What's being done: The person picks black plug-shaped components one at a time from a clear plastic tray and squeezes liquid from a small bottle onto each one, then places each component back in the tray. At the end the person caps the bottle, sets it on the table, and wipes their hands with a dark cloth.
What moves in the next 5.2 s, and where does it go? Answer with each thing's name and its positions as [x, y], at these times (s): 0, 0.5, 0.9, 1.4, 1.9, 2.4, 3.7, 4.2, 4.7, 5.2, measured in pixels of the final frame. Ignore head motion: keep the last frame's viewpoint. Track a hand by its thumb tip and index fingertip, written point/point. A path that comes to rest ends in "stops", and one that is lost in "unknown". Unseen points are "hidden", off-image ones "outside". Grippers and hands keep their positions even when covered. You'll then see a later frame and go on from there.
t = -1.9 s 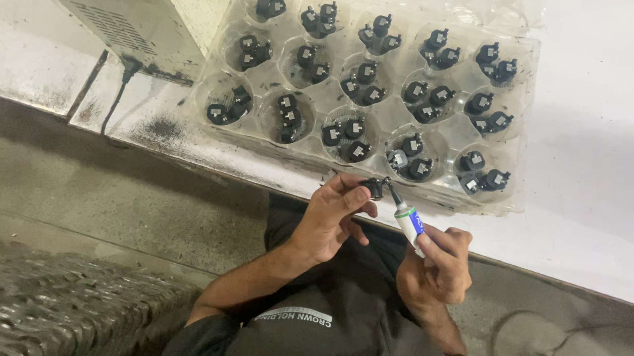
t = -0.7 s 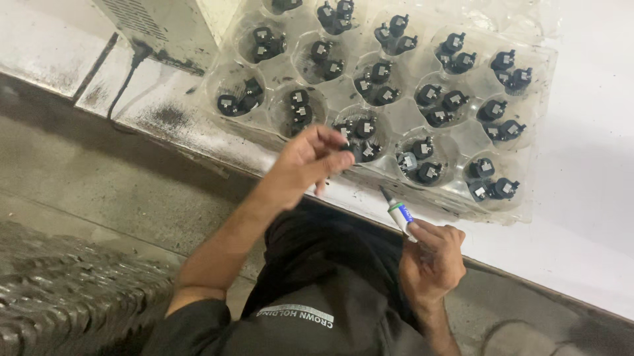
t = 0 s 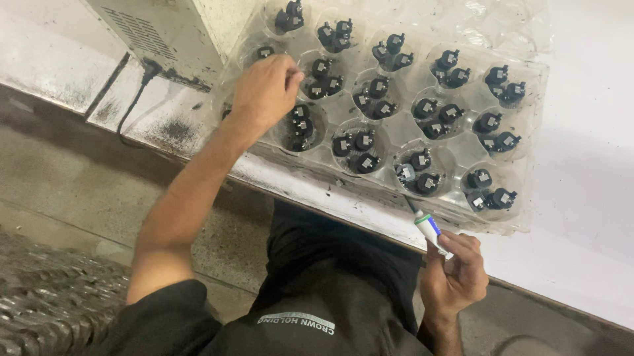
small white glue bottle: [429, 228] [491, 262] [474, 261] [493, 322] outside [443, 343] [407, 355] [405, 350] outside outside
black plug-shaped component: [300, 112] [307, 123] [316, 137] [446, 340] outside [376, 289] [373, 287] [371, 292] [368, 304] [368, 315]
left hand: [300, 80]/[294, 79] [329, 141]/[322, 117] [329, 160]/[328, 133] outside/[446, 351] outside [358, 325]/[373, 287] [363, 319]/[373, 274] [359, 318]/[367, 275] [356, 322]/[366, 282] [357, 319]/[359, 301]
right hand: [433, 240]/[446, 237] [498, 280]/[509, 274] [477, 278]/[493, 269] [485, 332]/[511, 351] outside outside outside outside outside outside

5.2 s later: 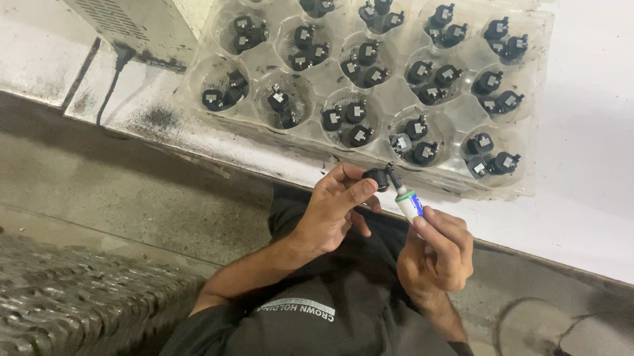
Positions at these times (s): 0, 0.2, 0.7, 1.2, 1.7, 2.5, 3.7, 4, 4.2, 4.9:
small white glue bottle: [410, 206] [409, 207] [409, 211] [446, 199] [446, 192] [469, 192] [415, 220] [398, 217] [397, 216] [398, 224]
black plug-shaped component: [375, 180] [375, 183] [375, 182] [296, 113] [303, 100] [299, 118] stops
black plug-shaped component: [278, 100] [278, 100] [278, 100] [278, 100] [277, 97] [275, 93] [367, 180] stops
left hand: [366, 185]/[367, 177] [365, 187]/[365, 179] [364, 187]/[368, 181] [313, 125]/[304, 107] [311, 105]/[307, 92] [275, 104]/[268, 86] [356, 193]/[360, 163] stops
right hand: [413, 215]/[421, 219] [413, 217]/[420, 221] [417, 222]/[422, 224] [447, 210]/[459, 209] [448, 201]/[457, 206] [473, 205]/[484, 199] [418, 234]/[432, 238] [405, 230]/[412, 234] [402, 230]/[409, 232] [404, 236]/[410, 242]

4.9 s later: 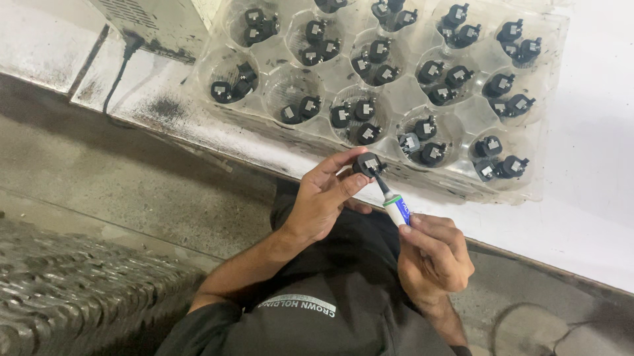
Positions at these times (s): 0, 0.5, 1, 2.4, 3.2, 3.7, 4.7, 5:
small white glue bottle: [397, 211] [407, 211] [401, 204] [413, 198] [448, 203] [414, 221] [401, 218] [403, 220]
black plug-shaped component: [368, 164] [370, 176] [370, 178] [288, 82] stops
black plug-shaped component: [290, 115] [290, 115] [290, 115] [290, 115] [257, 96] [355, 160] [369, 171] [368, 172]
left hand: [360, 180]/[364, 150] [359, 179]/[359, 177] [360, 180]/[361, 177] [293, 87]/[288, 81] [267, 112]/[250, 89] [346, 179]/[351, 143] [358, 193]/[362, 157] [359, 191]/[363, 156]
right hand: [402, 223]/[407, 227] [411, 223]/[416, 228] [405, 217]/[411, 221] [417, 212]/[427, 214] [450, 214]/[464, 210] [420, 233]/[434, 230] [414, 230]/[418, 229] [415, 233]/[419, 232]

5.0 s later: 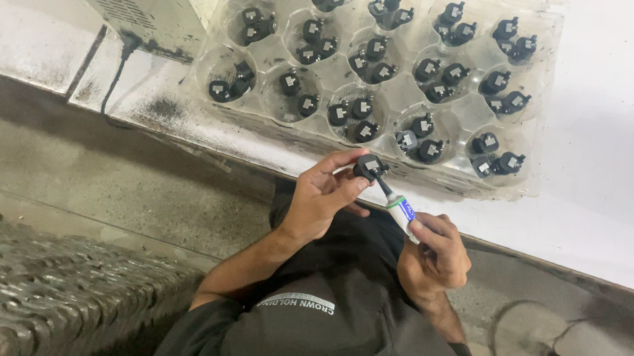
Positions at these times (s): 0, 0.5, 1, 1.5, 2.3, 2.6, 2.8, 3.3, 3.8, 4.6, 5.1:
small white glue bottle: [402, 213] [411, 213] [406, 205] [405, 208] [417, 202] [436, 200] [453, 199] [473, 195] [498, 221] [477, 198] [421, 195]
black plug-shaped component: [369, 167] [372, 175] [373, 177] [372, 178] [280, 90] [282, 108] stops
black plug-shaped component: [245, 71] [245, 71] [245, 71] [245, 71] [245, 71] [245, 71] [240, 65] [244, 63] [261, 73] [300, 97] [395, 225]
left hand: [360, 185]/[364, 151] [358, 178]/[362, 167] [360, 183]/[362, 174] [359, 184]/[362, 176] [271, 102]/[276, 85] [246, 71]/[246, 60] [250, 67]/[244, 60] [250, 71]/[237, 50] [251, 82]/[242, 63] [309, 112]/[306, 91] [404, 243]/[418, 213]
right hand: [414, 225]/[418, 224] [416, 218]/[425, 221] [416, 217]/[422, 217] [416, 222]/[422, 218] [421, 212]/[432, 208] [445, 213]/[456, 211] [458, 215]/[467, 210] [479, 206]/[488, 193] [500, 235]/[517, 223] [472, 210]/[495, 205] [415, 207]/[429, 210]

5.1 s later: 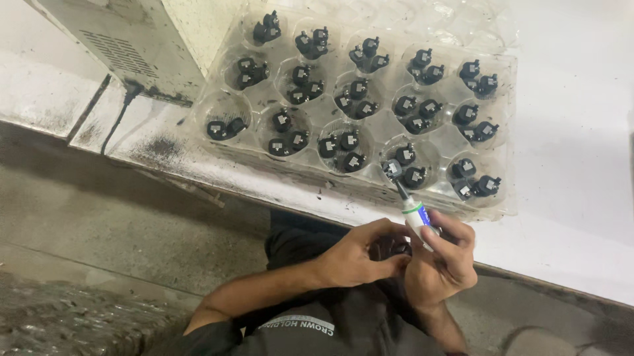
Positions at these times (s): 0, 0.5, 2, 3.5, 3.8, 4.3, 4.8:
small white glue bottle: [417, 219] [400, 227] [408, 231] [395, 228] [428, 213] [439, 214] [439, 216]
black plug-shaped component: [396, 247] [368, 185] [365, 199] [357, 196] [257, 126] [214, 101] [214, 101]
black plug-shaped component: [236, 126] [236, 126] [236, 126] [236, 126] [236, 126] [216, 121] [239, 114]
left hand: [406, 264]/[415, 236] [360, 200]/[365, 173] [358, 203]/[360, 194] [346, 198]/[351, 195] [270, 138]/[258, 122] [237, 122]/[223, 113] [241, 122]/[226, 106]
right hand: [413, 230]/[425, 231] [400, 238]/[409, 237] [409, 239]/[415, 241] [404, 240]/[407, 237] [432, 226]/[439, 218] [445, 230]/[453, 222] [450, 234]/[460, 220]

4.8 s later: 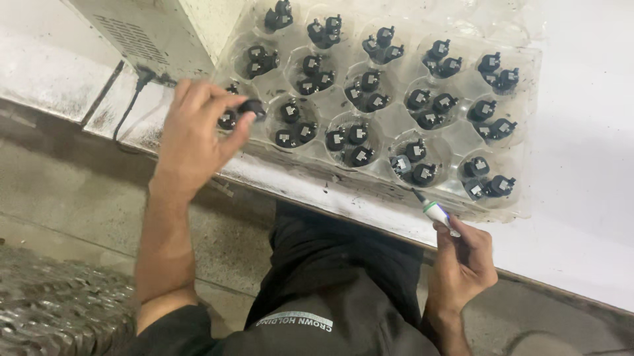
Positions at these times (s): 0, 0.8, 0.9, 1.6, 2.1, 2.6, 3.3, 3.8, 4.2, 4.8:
small white glue bottle: [436, 213] [430, 235] [417, 230] [395, 227] [397, 232] [402, 228] [399, 232] [400, 227] [429, 217] [442, 223]
black plug-shaped component: [252, 110] [391, 202] [378, 185] [368, 188] [369, 194] [372, 204] [368, 202] [340, 182] [234, 109] [240, 111]
left hand: [253, 118]/[240, 102] [378, 208]/[387, 191] [363, 196]/[372, 174] [356, 200]/[363, 175] [357, 201]/[369, 182] [361, 201]/[361, 203] [355, 200]/[358, 205] [329, 180]/[333, 180] [244, 109]/[235, 98] [230, 113]/[218, 108]
right hand: [445, 230]/[455, 218] [435, 246]/[444, 251] [425, 243]/[430, 245] [401, 239]/[405, 242] [401, 245]/[405, 250] [409, 240]/[411, 245] [403, 244]/[407, 247] [405, 240]/[410, 239] [432, 228]/[441, 228] [445, 233]/[454, 220]

